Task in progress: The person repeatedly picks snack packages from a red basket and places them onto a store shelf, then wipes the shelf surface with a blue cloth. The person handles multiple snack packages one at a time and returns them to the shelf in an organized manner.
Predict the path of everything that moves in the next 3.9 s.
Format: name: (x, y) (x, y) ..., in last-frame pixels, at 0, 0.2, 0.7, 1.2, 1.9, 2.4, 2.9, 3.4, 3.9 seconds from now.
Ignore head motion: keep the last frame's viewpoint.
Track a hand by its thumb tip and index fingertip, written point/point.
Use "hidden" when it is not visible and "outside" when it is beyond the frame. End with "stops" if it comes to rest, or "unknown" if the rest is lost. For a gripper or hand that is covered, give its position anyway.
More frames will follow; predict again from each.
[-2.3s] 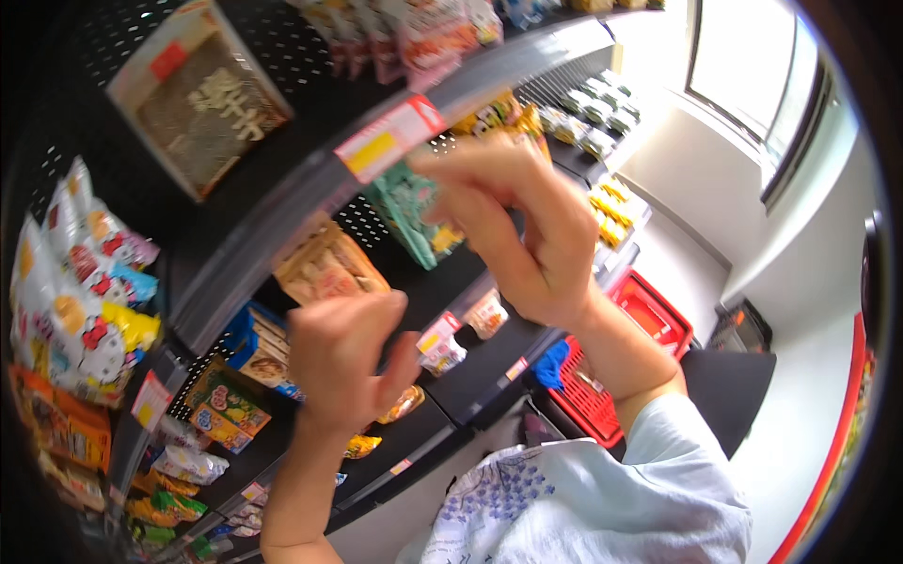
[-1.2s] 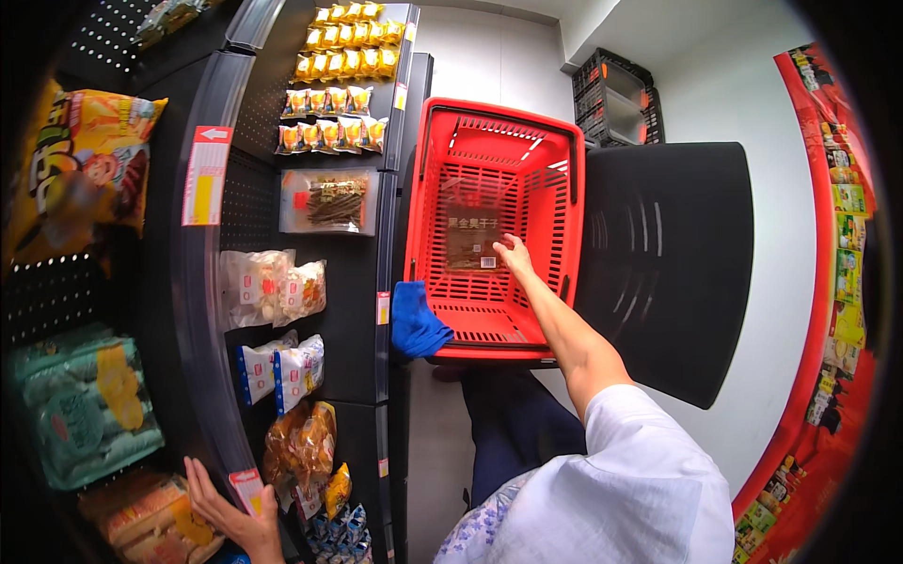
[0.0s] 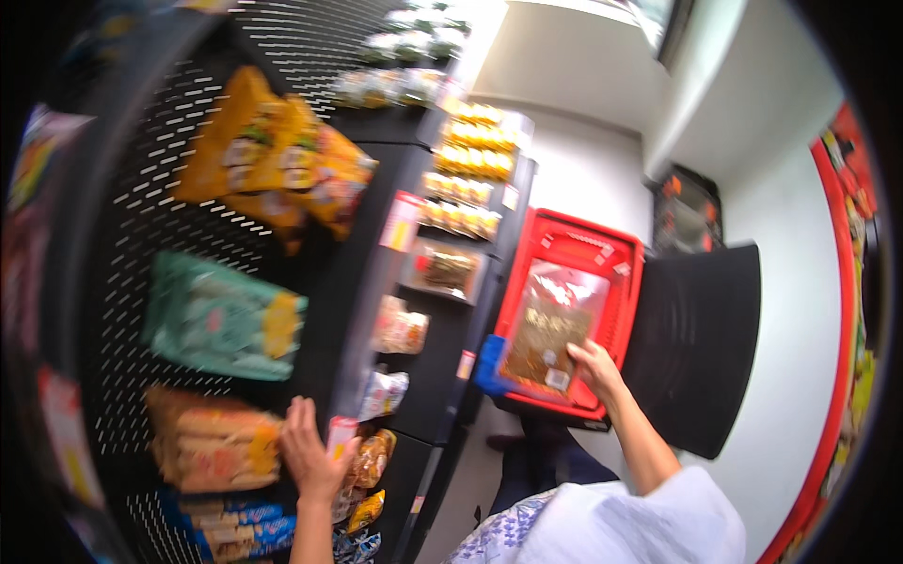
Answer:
clear packet of brown dried tofu: (553, 327) (506, 352) (302, 474) hidden hidden hidden hidden hidden hidden
left hand: (355, 441)/(309, 402) (357, 435)/(311, 398) outside/(306, 559) unknown
right hand: (570, 348)/(562, 337) (540, 374)/(525, 354) (399, 481)/(399, 472) unknown

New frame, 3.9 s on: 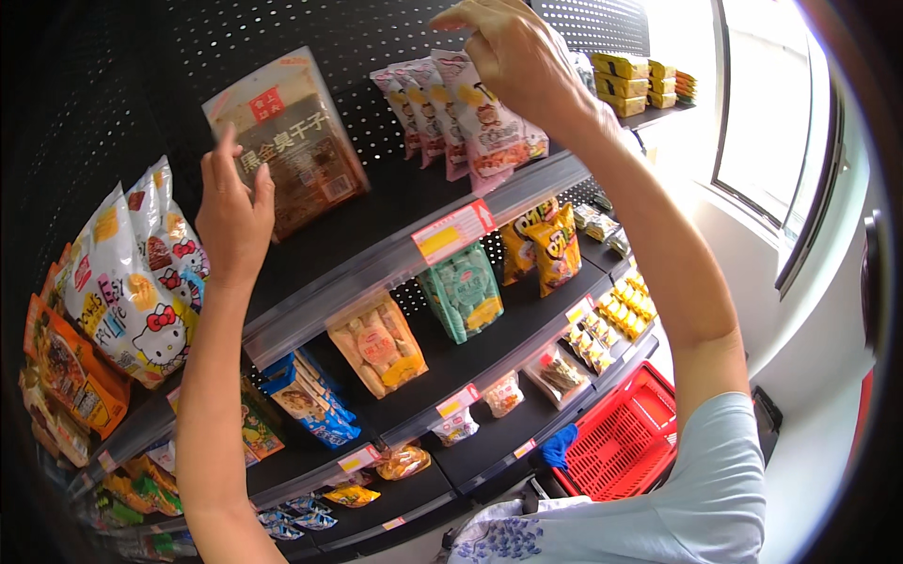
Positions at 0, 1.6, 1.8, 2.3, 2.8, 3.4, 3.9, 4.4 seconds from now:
pink and white snack bag: (499, 130) (634, 475) (613, 478) (604, 486) (607, 477) stops
pink and white snack bag: (451, 120) hidden (647, 395) (591, 443) (577, 453) stops
pink and white snack bag: (426, 113) (426, 113) (426, 113) (426, 113) (426, 113) (426, 113) (426, 113) (451, 102)
right hand: (473, 36)/(442, 13) (644, 467)/(646, 467) (625, 480)/(628, 481) (610, 490)/(614, 491) (614, 489)/(619, 490) (632, 396)/(637, 383) (487, 83)/(468, 57) (471, 57)/(459, 47)

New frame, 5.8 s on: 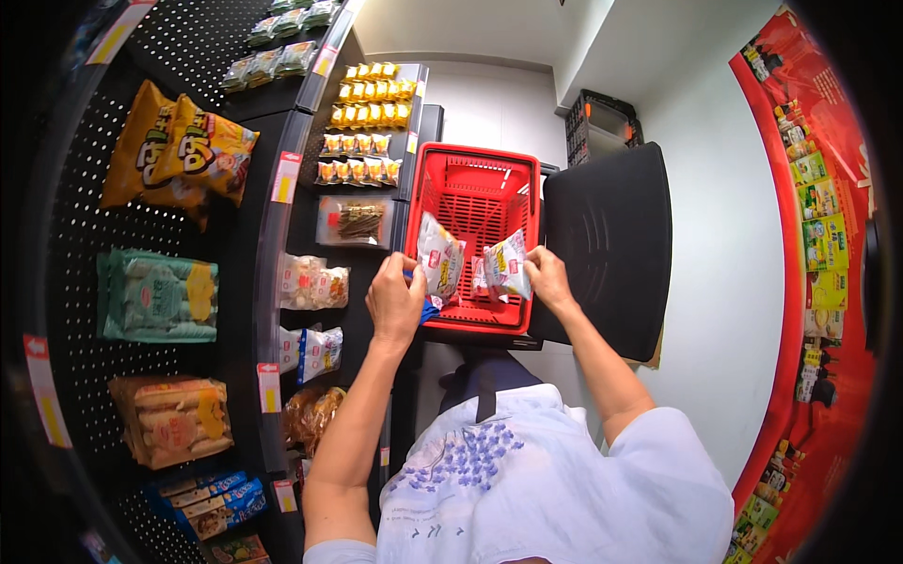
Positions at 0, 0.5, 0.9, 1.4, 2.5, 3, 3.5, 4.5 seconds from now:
pink and white snack bag: (508, 265) (491, 282) stops
pink and white snack bag: (439, 257) (458, 269) stops
blue snack bag: hidden hidden hidden hidden hidden (486, 163) (502, 217) (457, 195)
left hand: (420, 269)/(412, 271) (440, 306)/(432, 303) (409, 367)/(405, 362) (210, 379)/(172, 366) (45, 350)/(28, 352) (45, 392)/(28, 374) (42, 398)/(29, 387) (56, 365)/(36, 365)
right hand: (527, 262)/(528, 259) (507, 290)/(509, 285) (509, 283)/(510, 275) (274, 84)/(264, 66) unknown

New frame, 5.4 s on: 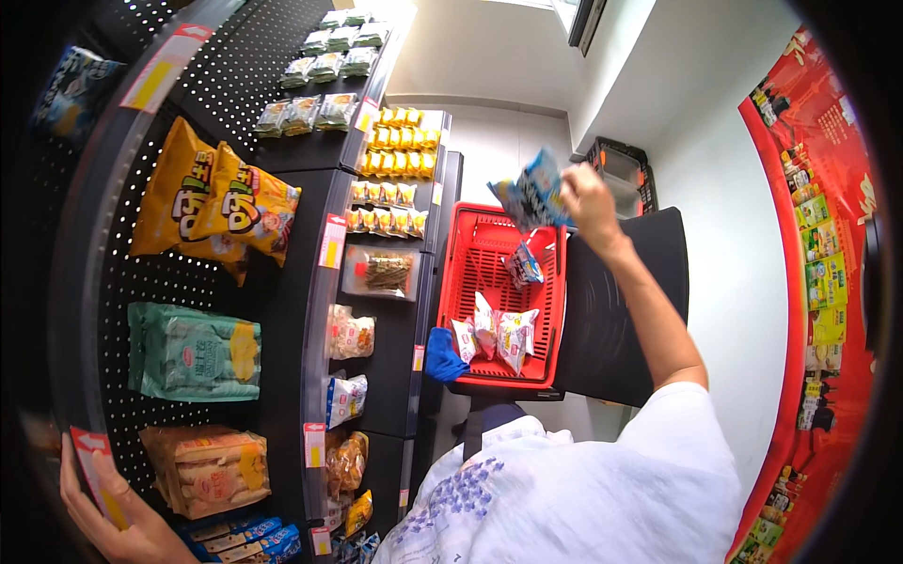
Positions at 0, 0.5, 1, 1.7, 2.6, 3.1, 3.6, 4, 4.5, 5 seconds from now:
blue snack bag: (533, 193) (510, 265) (517, 268) stops
blue snack bag: (73, 92) (73, 92) (73, 92) (87, 88) (539, 81) (510, 266) (483, 288) stops
blue cloth: (443, 355) (443, 355) (443, 355) (443, 355) (443, 355) (443, 355) (443, 355) (440, 359) (190, 168) (126, 94)
left hand: (93, 463)/(70, 441) (90, 452)/(65, 442) (107, 471)/(74, 454) (116, 446)/(85, 441) (95, 449)/(68, 429) unknown
right hand: (564, 182)/(567, 179) (522, 260)/(524, 258) (455, 147)/(450, 137) unknown

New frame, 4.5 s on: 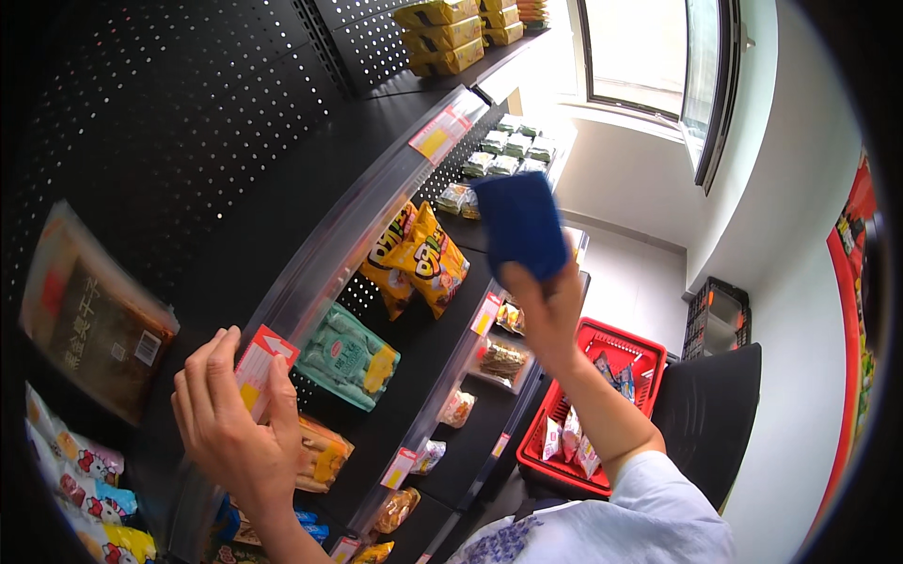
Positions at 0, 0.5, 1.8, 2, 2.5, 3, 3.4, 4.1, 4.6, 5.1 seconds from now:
blue cloth: (521, 226) (427, 138) (181, 530) outside (77, 393) (134, 520) (208, 305) (215, 241) (344, 115) (209, 283)
left hand: (273, 361)/(233, 336) (276, 363)/(235, 339) (336, 544)/(312, 539) outside/(331, 563) outside outside (283, 536)/(253, 520) (253, 467)/(203, 434) (255, 464)/(203, 429) (263, 464)/(209, 425)
right hand: (506, 275)/(514, 238) (456, 174)/(431, 134) (254, 488)/(203, 472) (226, 535)/(181, 522) (61, 409)/(54, 375) (157, 487)/(166, 470) (260, 266)/(244, 270) (244, 248)/(230, 252) (372, 123)/(369, 122) (274, 279)/(262, 271)

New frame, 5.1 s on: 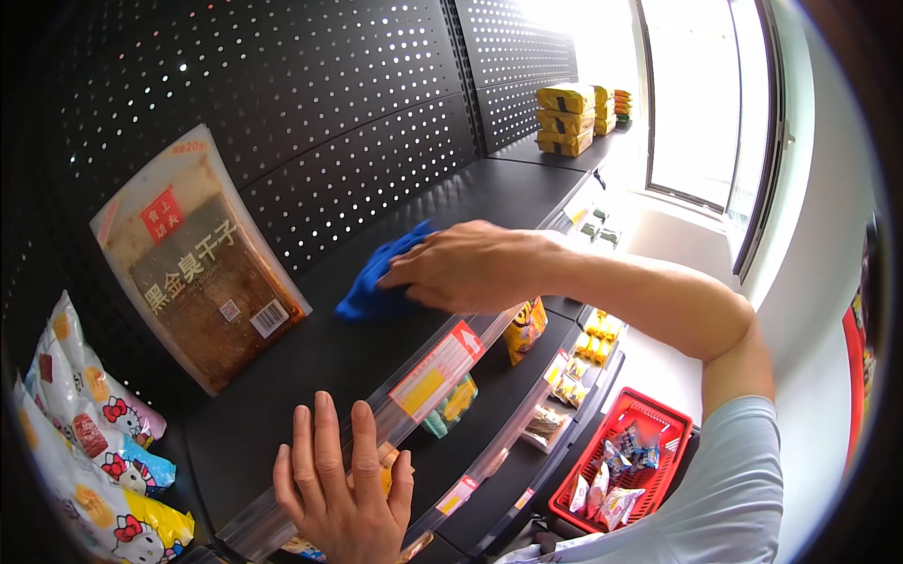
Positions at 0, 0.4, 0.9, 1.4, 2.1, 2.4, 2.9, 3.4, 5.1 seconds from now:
blue cloth: (381, 275) (409, 214) (472, 117) (335, 189) (415, 88) (449, 103) (276, 150) (411, 183) (550, 497)
right hand: (427, 291)/(405, 283) (436, 205)/(425, 201) (483, 106)/(492, 104) (333, 180)/(339, 165) (418, 75)/(431, 70) (442, 92)/(449, 83) (292, 158)/(267, 143) (434, 199)/(418, 193) (564, 486)/(559, 486)

